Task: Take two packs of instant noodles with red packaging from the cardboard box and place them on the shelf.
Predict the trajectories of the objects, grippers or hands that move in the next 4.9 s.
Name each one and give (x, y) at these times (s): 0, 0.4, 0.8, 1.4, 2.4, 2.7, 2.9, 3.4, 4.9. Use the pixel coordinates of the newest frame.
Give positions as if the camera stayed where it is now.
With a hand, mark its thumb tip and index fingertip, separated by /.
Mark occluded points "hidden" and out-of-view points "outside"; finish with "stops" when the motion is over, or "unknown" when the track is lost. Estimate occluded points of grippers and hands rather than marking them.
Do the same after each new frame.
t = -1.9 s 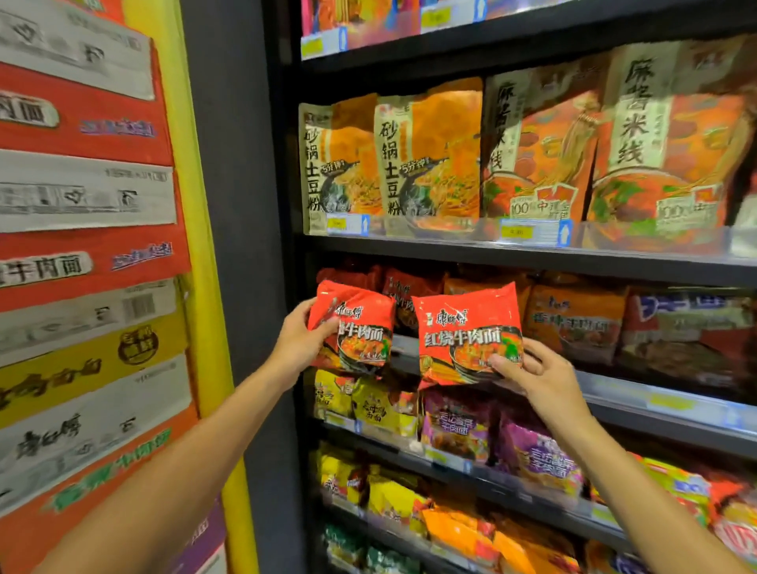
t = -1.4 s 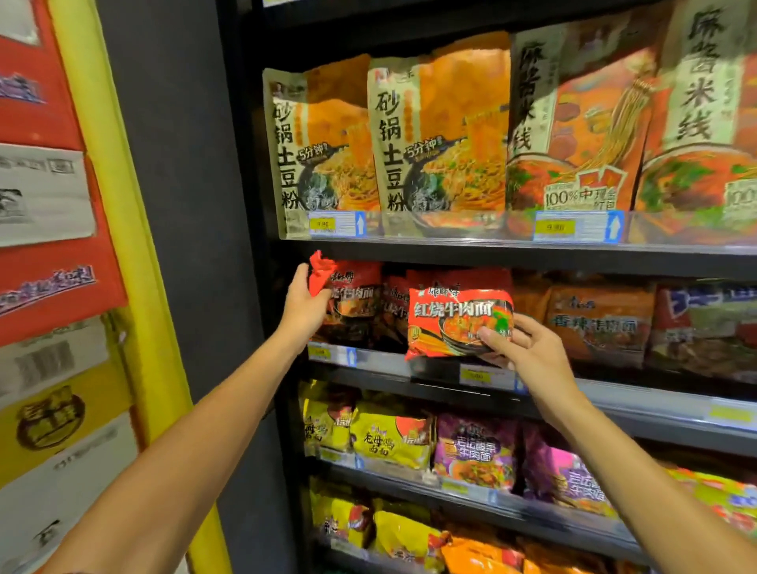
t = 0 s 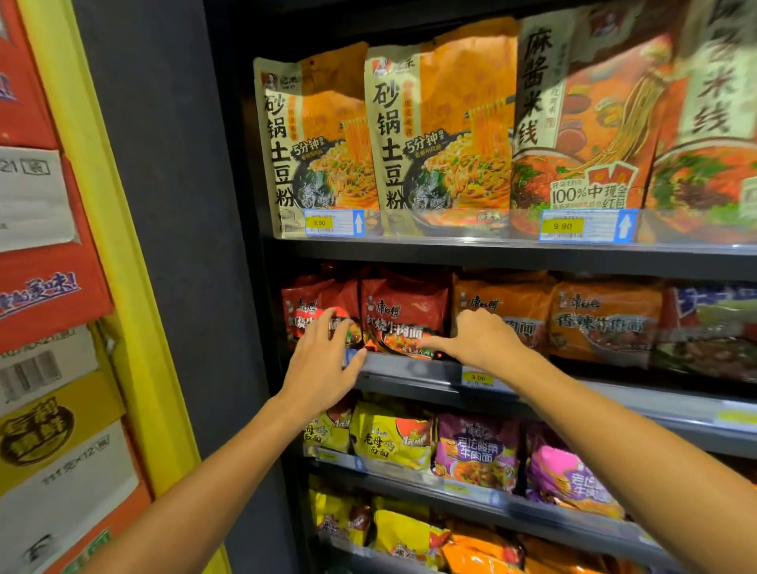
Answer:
left hand: (364, 348)/(349, 322) (440, 409)/(449, 378) (601, 552)/(602, 478) unknown
right hand: (417, 340)/(472, 346) (501, 372)/(520, 340) outside/(742, 496) unknown

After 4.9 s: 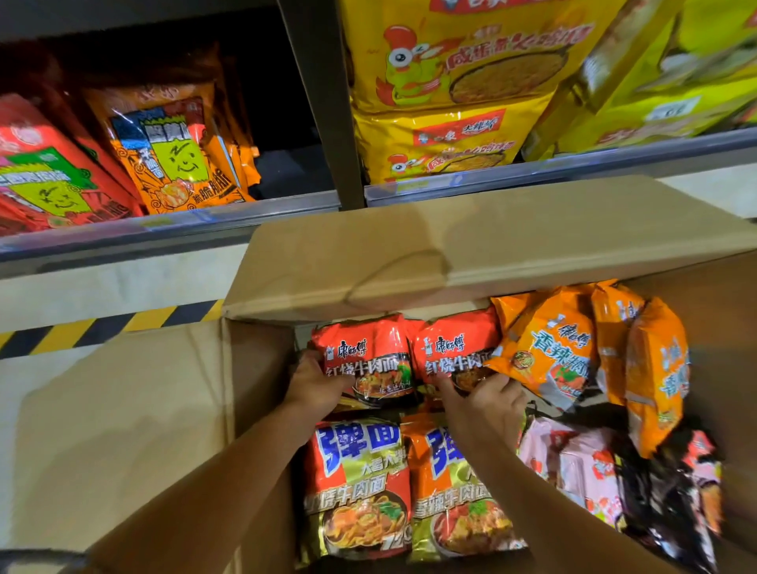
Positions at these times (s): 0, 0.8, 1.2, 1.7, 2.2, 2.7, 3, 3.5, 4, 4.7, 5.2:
red instant noodle pack: (364, 360) (352, 365) (342, 367) hidden hidden hidden hidden hidden hidden hidden hidden
red instant noodle pack: (455, 353) (437, 358) (446, 358) hidden hidden hidden hidden hidden hidden hidden hidden
left hand: (355, 379)/(333, 360) (355, 371)/(328, 351) (324, 393)/(312, 350) unknown
right hand: (438, 374)/(503, 379) (434, 367)/(472, 389) (443, 378)/(479, 364) unknown

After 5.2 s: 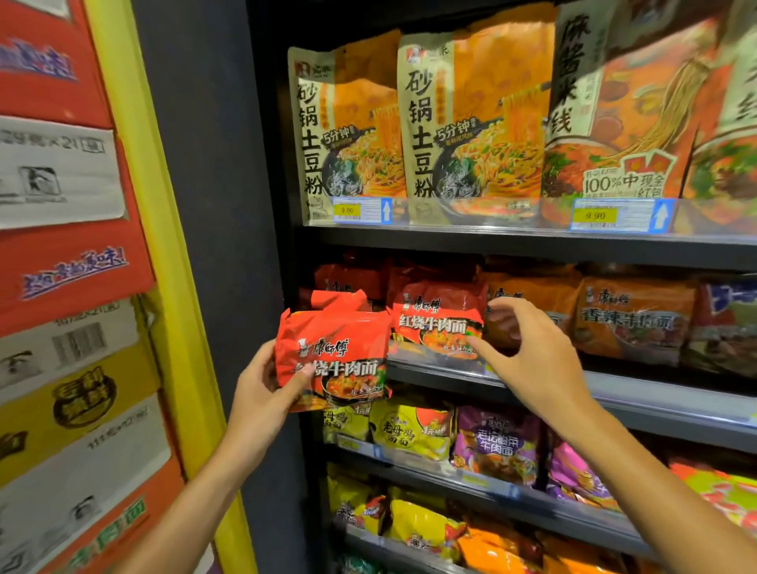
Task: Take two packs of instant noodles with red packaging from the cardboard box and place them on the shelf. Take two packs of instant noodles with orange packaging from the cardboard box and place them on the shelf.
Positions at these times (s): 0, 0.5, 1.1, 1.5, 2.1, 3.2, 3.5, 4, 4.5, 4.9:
red instant noodle pack: (335, 357) (343, 349) (397, 309) (363, 289) (351, 296) (354, 313) (354, 313) hidden hidden hidden
red instant noodle pack: (435, 325) (450, 310) (450, 310) (450, 310) (442, 300) (449, 322) (449, 322) hidden hidden hidden
left hand: (314, 367)/(305, 341) (315, 346)/(313, 330) (338, 249)/(348, 267) (354, 275)/(346, 254) (386, 325)/(354, 299) (461, 473)/(458, 426) outside/(591, 566) unknown
right hand: (468, 338)/(490, 303) (366, 360)/(380, 321) (411, 315)/(435, 301) (373, 292)/(405, 295) (402, 324)/(409, 281) (571, 475)/(562, 418) outside unknown

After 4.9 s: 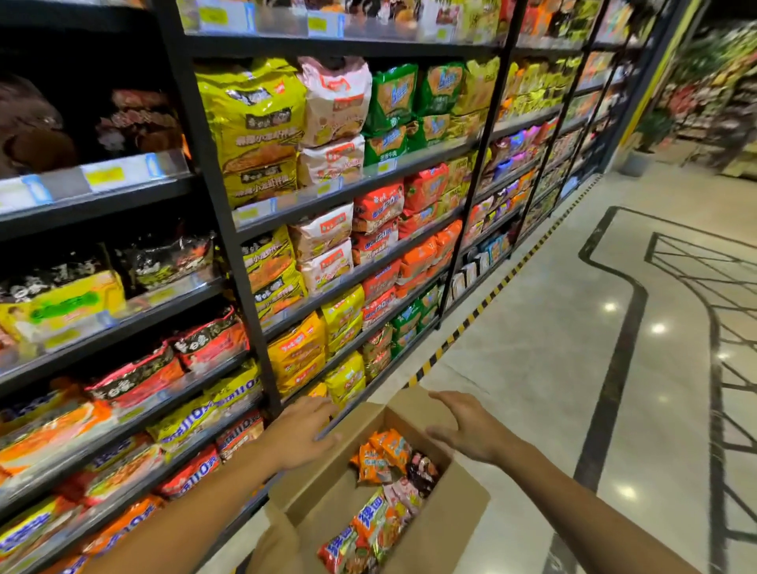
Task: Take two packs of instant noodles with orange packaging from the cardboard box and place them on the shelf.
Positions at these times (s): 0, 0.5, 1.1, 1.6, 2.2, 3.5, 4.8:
orange instant noodle pack: (374, 464) (374, 464) (374, 464) (374, 464) (372, 465) (359, 461) (196, 308)
orange instant noodle pack: (394, 449) (394, 449) (394, 449) (394, 449) (392, 454) (382, 442) (306, 271)
left hand: (346, 434)/(341, 404) (353, 380)/(339, 375) (367, 438)/(355, 436) (368, 471)/(359, 468) (376, 466)/(362, 456) (354, 460)/(354, 453) (156, 327)/(158, 304)
right hand: (425, 426)/(430, 391) (404, 359)/(401, 341) (405, 405)/(398, 398) (399, 445)/(399, 436) (391, 460)/(399, 435) (386, 438)/(386, 432) (325, 268)/(322, 261)

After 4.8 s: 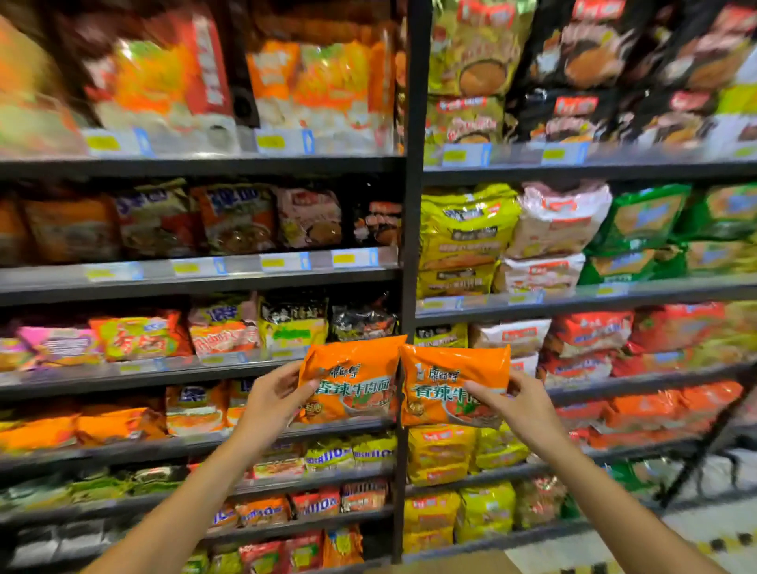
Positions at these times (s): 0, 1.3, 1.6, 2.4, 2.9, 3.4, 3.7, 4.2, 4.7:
orange instant noodle pack: (350, 380) outside outside outside outside outside outside stops
orange instant noodle pack: (455, 383) outside outside outside outside outside (16, 218) (29, 229) outside
left hand: (318, 383)/(326, 367) outside outside outside outside outside outside outside (5, 321)/(45, 299)
right hand: (471, 391)/(473, 381) outside/(41, 315) outside (3, 240)/(24, 232) (23, 229)/(42, 225) (33, 222)/(50, 224) (69, 218)/(68, 225) (86, 232)/(89, 242) (84, 287)/(131, 266)

